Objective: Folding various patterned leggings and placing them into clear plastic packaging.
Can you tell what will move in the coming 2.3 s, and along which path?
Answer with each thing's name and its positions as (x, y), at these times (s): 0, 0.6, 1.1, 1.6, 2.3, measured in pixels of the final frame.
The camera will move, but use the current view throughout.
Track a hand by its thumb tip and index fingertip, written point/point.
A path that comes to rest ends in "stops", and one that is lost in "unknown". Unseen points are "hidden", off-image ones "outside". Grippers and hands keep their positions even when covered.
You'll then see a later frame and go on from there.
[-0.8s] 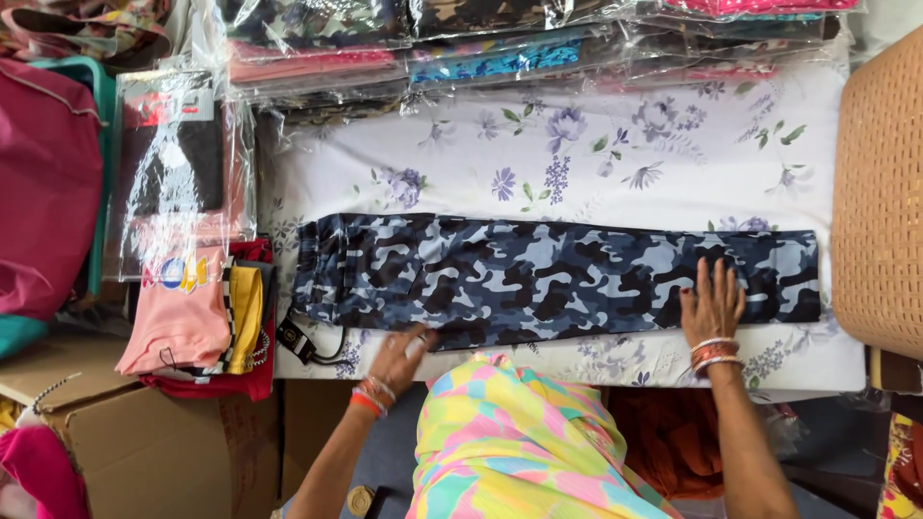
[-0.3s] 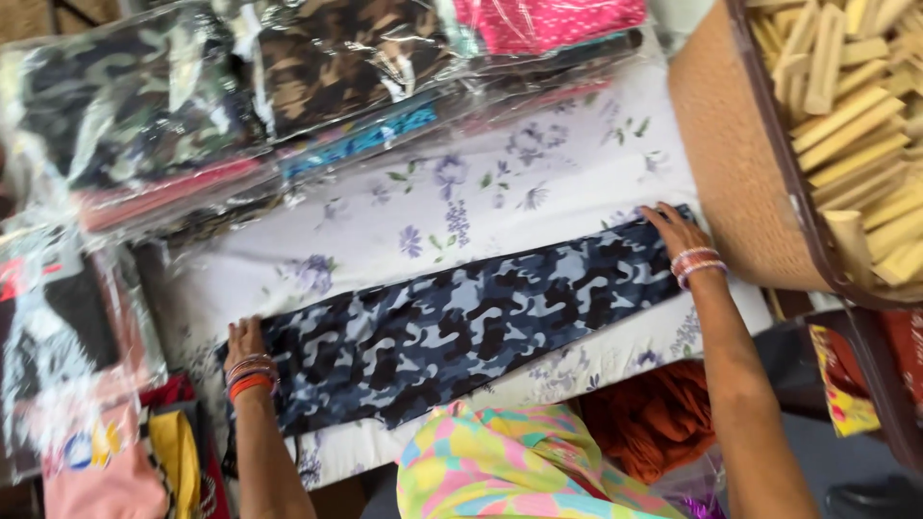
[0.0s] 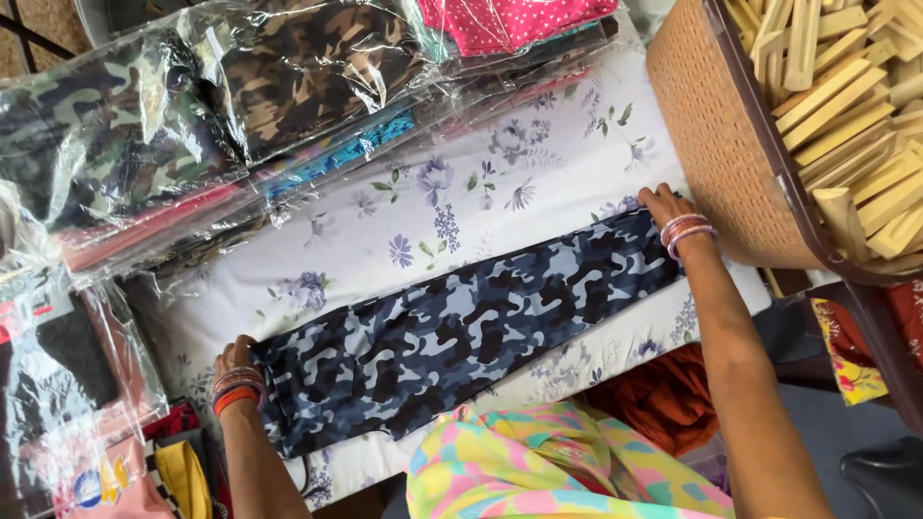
blue camouflage leggings: (464, 329) (482, 326) (494, 338) (469, 260) (501, 352)
left hand: (256, 366)/(251, 342) (262, 368)/(258, 355) (239, 397)/(223, 379) (183, 411)/(184, 408) (276, 504)/(267, 489)
right hand: (671, 219)/(645, 201) (669, 216)/(655, 201) (681, 194)/(673, 178) (706, 176)/(699, 167) (723, 269)/(713, 260)

